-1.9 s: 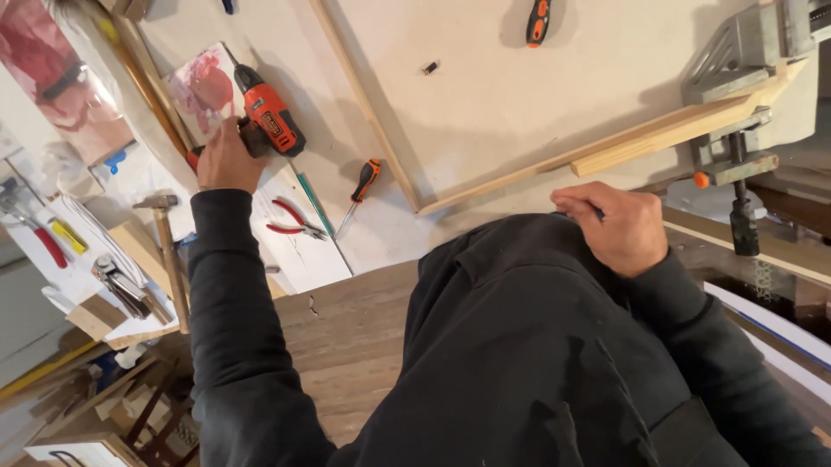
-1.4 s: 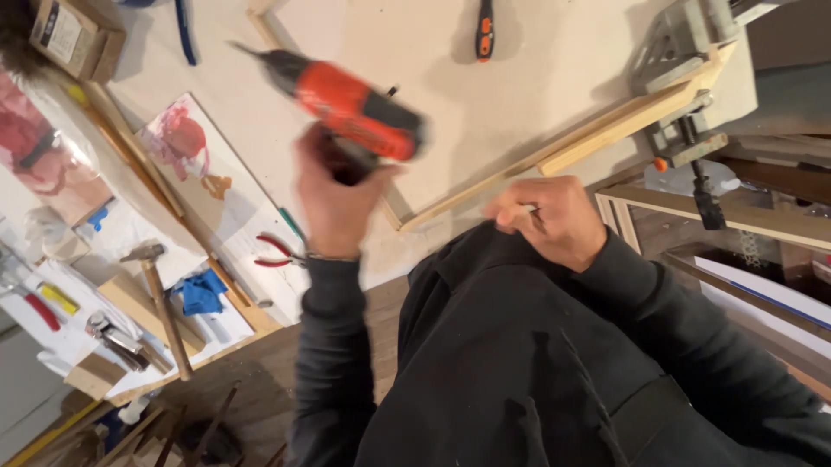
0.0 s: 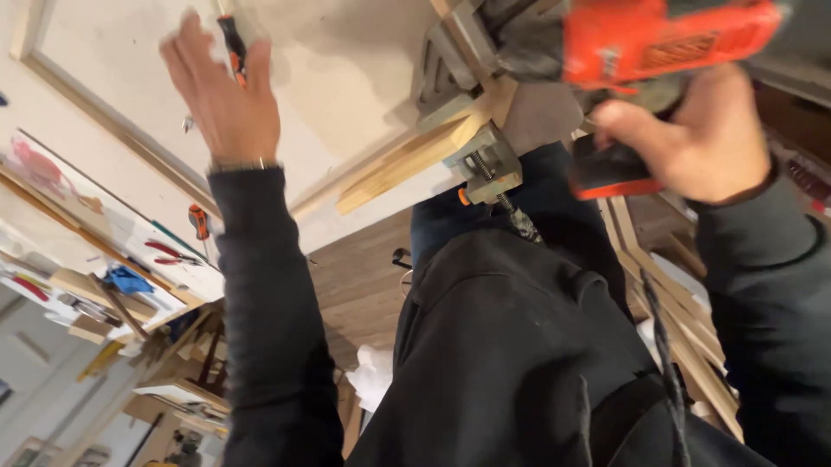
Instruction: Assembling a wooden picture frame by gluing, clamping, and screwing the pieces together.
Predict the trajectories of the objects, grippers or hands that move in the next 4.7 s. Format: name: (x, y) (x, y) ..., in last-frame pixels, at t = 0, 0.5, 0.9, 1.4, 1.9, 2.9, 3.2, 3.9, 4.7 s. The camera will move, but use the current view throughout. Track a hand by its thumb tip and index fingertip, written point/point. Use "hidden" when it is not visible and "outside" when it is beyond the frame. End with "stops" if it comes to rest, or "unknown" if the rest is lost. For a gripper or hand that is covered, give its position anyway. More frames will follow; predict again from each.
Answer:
orange and black cordless drill: (656, 62) (284, 55) (281, 16) stops
long black and orange screwdriver: (230, 32) (208, 147) (444, 167) (664, 13) (629, 11) (624, 12) (614, 20) stops
left hand: (259, 52)/(199, 13) (205, 146)/(184, 141) (423, 170)/(413, 143) (457, 112)/(471, 67) (451, 117)/(477, 77) (450, 117)/(476, 78) (448, 112)/(472, 70) (431, 125)/(447, 83) (442, 114)/(432, 122)
right hand: (603, 109)/(612, 75) (247, 19)/(259, 37) (460, 191)/(456, 160) outside outside outside outside outside/(646, 8) (646, 18)/outside

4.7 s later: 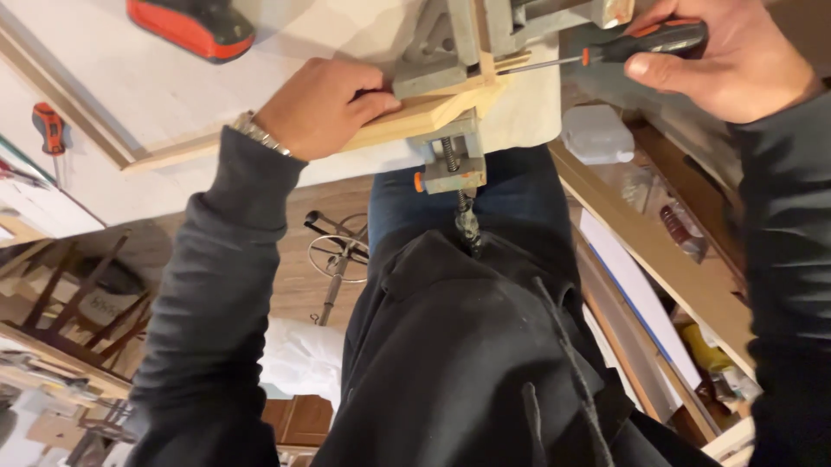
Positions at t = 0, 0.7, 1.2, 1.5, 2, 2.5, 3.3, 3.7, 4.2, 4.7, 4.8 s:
long black and orange screwdriver: (597, 54) hidden hidden hidden (561, 126) (564, 144) (569, 126) (563, 120) (575, 119) stops
left hand: (394, 101)/(380, 105) (397, 117)/(387, 106) (384, 110)/(387, 97) (371, 110)/(378, 99) (376, 114)/(377, 97) (380, 114)/(381, 99) (374, 116)/(377, 100) (377, 116)/(378, 98) (380, 114)/(382, 98) (394, 104)/(390, 87) (390, 107)/(390, 90)

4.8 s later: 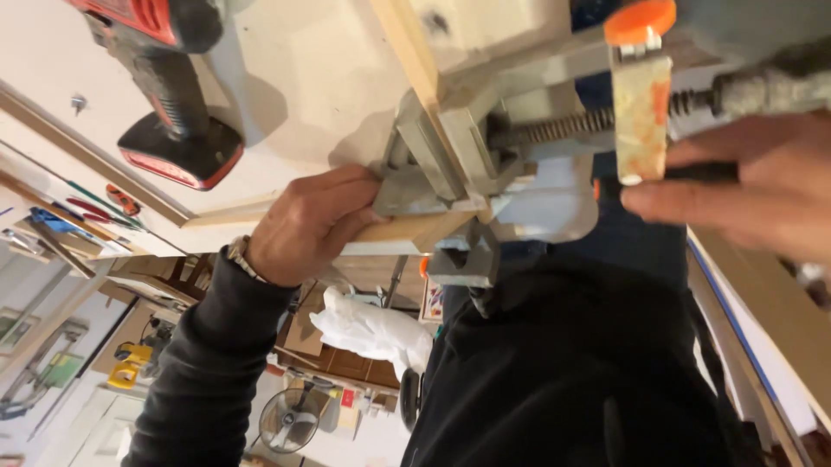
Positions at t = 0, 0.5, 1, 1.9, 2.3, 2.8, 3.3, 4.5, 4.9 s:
long black and orange screwdriver: (604, 189) (591, 169) (594, 188) (584, 167) (589, 176) (587, 172) (582, 174) hidden (696, 362)
left hand: (373, 218)/(371, 200) (369, 215)/(366, 197) (367, 218)/(363, 198) (363, 208)/(359, 189) (360, 206)/(355, 190) (360, 206)/(358, 186) (357, 203)/(358, 182) (354, 197)/(344, 182) (286, 210)/(278, 188)
right hand: (637, 210)/(627, 187) (622, 186)/(634, 156) (612, 213)/(610, 157) (667, 192)/(671, 180) (647, 201)/(657, 151) (658, 186)/(656, 144) (661, 168)/(657, 164) unknown

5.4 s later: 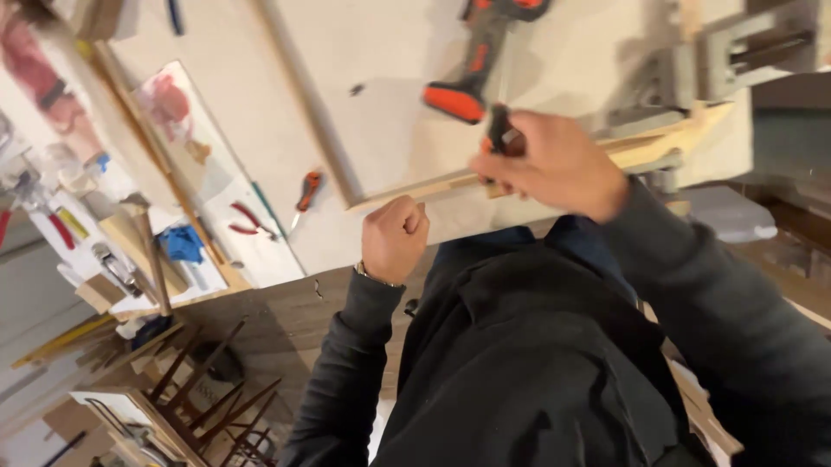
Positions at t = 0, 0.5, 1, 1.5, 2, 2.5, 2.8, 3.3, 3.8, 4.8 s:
orange and black cordless drill: (487, 39) (487, 39) (487, 39) (531, 10) (531, 5) outside outside outside outside outside
long black and orange screwdriver: (499, 123) outside stops
small cardboard screw box: (99, 18) (99, 18) (99, 18) (99, 18) (99, 18) (114, 15) (123, 13) (139, 10) (208, 29) (231, 84)
short metal screw: (356, 88) (356, 88) (356, 88) (356, 88) (400, 52) (380, 44) stops
left hand: (422, 207)/(402, 224) (312, 206)/(304, 215) (359, 164)/(352, 155) (393, 99)/(383, 75) (399, 59)/(413, 49) (230, 66)/(234, 54) unknown
right hand: (480, 161)/(494, 152) (404, 54)/(425, 64) (522, 61)/(547, 64) (524, 49)/(561, 25) (515, 53)/(554, 28) (523, 47)/(559, 16) (528, 44)/(569, 27) (534, 49)/(570, 29) (531, 41)/(567, 28) (524, 39)/(560, 20)

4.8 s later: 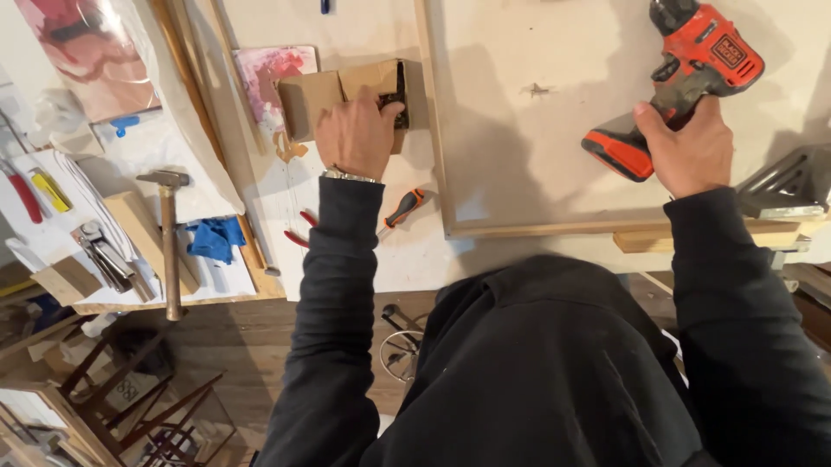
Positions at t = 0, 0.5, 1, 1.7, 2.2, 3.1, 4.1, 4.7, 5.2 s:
orange and black cordless drill: (701, 62) (775, 72) (810, 249) (809, 336) (813, 368) (768, 325) (779, 342) (811, 357) outside
thin wood screw: hidden hidden (403, 103) (513, 59) (528, 77) (655, 245) (675, 253) (725, 302) outside
left hand: (397, 96)/(377, 105) (398, 87)/(394, 92) (400, 114)/(397, 119) (458, 123)/(456, 113) (521, 62)/(517, 63) (646, 235)/(654, 214) (667, 244)/(679, 234) (713, 303)/(747, 294) (815, 268)/outside
right hand: (644, 112)/(677, 101) (704, 115)/(740, 110) (742, 251)/(749, 241) (738, 333)/(753, 320) (742, 361)/(757, 356) (700, 331)/(721, 302) (707, 339)/(729, 314) (759, 370)/(765, 339) outside

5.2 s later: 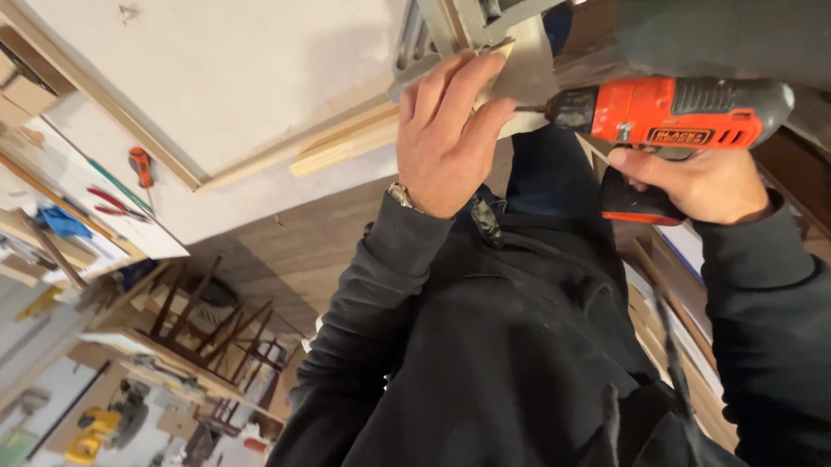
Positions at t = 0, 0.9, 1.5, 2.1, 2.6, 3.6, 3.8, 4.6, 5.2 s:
orange and black cordless drill: (669, 119) (670, 35) (665, 22) (666, 28) (654, 36) (642, 49) (647, 49) (648, 40) (611, 33)
thin wood screw: (512, 109) (522, 53) (516, 54) (516, 58) (507, 57) (503, 62) (502, 61) (501, 59) (480, 66)
left hand: (498, 113)/(502, 103) (517, 62)/(487, 9) (518, 55)/(509, 42) (510, 65)/(508, 51) (502, 68)/(498, 56) (496, 71)/(490, 49) (494, 71)/(491, 42) (421, 93)/(387, 58) (382, 109)/(384, 82)
right hand: (622, 161)/(626, 144) (637, 88)/(626, 65) (633, 82)/(622, 65) (631, 90)/(614, 71) (616, 82)/(616, 73) (620, 80)/(613, 83) (625, 78)/(616, 83) (623, 72)/(614, 74) (585, 82)/(581, 79)

